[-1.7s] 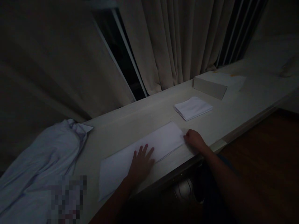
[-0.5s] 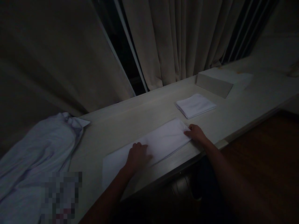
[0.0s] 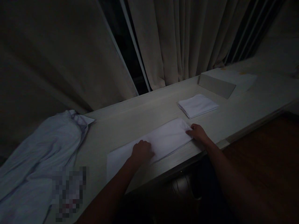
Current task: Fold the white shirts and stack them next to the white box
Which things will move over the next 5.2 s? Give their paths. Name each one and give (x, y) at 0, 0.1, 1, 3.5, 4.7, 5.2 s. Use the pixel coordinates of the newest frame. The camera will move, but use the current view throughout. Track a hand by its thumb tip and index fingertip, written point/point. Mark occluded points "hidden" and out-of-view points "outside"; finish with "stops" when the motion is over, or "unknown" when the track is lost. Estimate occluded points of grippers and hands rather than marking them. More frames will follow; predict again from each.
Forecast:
folded white shirt: (151, 146) (151, 146) (141, 148) (128, 160) (134, 160) (134, 160)
left hand: (154, 154)/(150, 149) (153, 154)/(150, 147) (156, 151)/(152, 142) (122, 175)/(123, 166) (123, 175)/(122, 165) (121, 174)/(122, 179)
right hand: (188, 131)/(191, 131) (188, 131)/(191, 131) (154, 118)/(160, 115) (108, 180)/(109, 176) (159, 156)/(159, 155) (164, 157)/(159, 154)

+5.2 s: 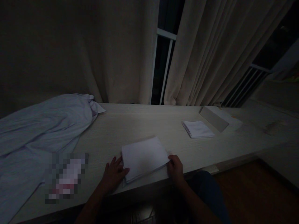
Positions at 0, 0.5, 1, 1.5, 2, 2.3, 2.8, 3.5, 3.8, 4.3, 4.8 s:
left hand: (128, 169)/(124, 175) (126, 168)/(125, 168) (150, 160)/(146, 147) (153, 169)/(150, 152) (152, 169)/(149, 153) (149, 166)/(147, 152) (143, 161)/(133, 148) (140, 163)/(134, 149) (145, 163)/(132, 148) (139, 158)/(126, 148) (138, 157)/(127, 148)
right hand: (171, 163)/(168, 159) (171, 163)/(168, 161) (172, 155)/(171, 154) (166, 159)/(169, 153) (155, 166)/(157, 152) (147, 150)/(147, 140) (149, 147)/(152, 139) (122, 158)/(123, 150) (149, 148)/(151, 141) (152, 147)/(152, 140) (138, 162)/(138, 151)

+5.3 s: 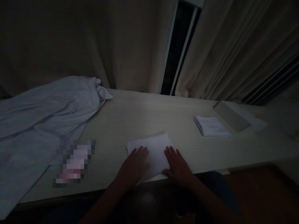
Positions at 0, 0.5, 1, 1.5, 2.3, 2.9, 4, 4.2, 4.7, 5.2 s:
folded white shirt: (151, 157) (154, 168) (163, 162) (157, 151) (161, 148) (161, 148) (163, 149) (164, 148) (163, 149) (166, 150)
left hand: (147, 164)/(150, 151) (128, 190)/(145, 180) (138, 155)/(138, 147) (141, 138)/(137, 137) (154, 161)/(155, 147) (157, 163)/(156, 147) (156, 163)/(155, 147) (158, 163)/(154, 146) (157, 164)/(156, 148) (159, 167)/(161, 150)
right hand: (164, 172)/(165, 152) (183, 181)/(173, 174) (190, 145)/(191, 136) (175, 134)/(177, 130) (184, 159)/(185, 149) (187, 159)/(184, 152) (192, 161)/(189, 154) (191, 157)/(190, 152) (187, 160)/(187, 148) (174, 153)/(178, 141)

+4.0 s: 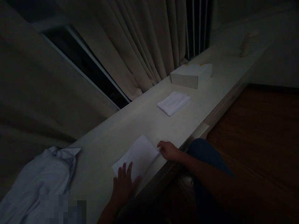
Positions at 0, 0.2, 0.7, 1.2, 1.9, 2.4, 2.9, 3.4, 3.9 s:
left hand: (138, 176)/(131, 164) (139, 176)/(132, 163) (138, 177)/(131, 165) (141, 178)/(136, 163) (140, 159)/(128, 155) (141, 159)/(127, 156) (140, 160)/(129, 154) (145, 167)/(137, 155) (146, 167)/(137, 155)
right hand: (162, 151)/(157, 147) (156, 150)/(157, 145) (158, 154)/(153, 145) (143, 158)/(143, 145) (143, 159)/(143, 146) (139, 153)/(143, 141) (140, 152)/(143, 140) (147, 153)/(144, 142) (160, 134)/(158, 129)

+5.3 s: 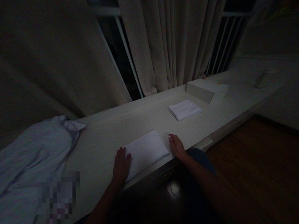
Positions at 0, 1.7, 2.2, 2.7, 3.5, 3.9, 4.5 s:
right hand: (171, 138)/(168, 134) (152, 138)/(155, 138) (159, 143)/(159, 140) (154, 154)/(151, 147) (149, 156)/(149, 145) (149, 161)/(148, 149) (128, 158)/(127, 152)

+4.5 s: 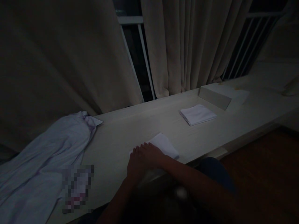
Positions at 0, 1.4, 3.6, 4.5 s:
left hand: (146, 158)/(144, 149) (139, 184)/(134, 178) (146, 174)/(140, 160) (142, 161)/(134, 153)
right hand: (141, 158)/(139, 152) (158, 147)/(159, 139) (120, 166)/(127, 152) (164, 145)/(166, 135)

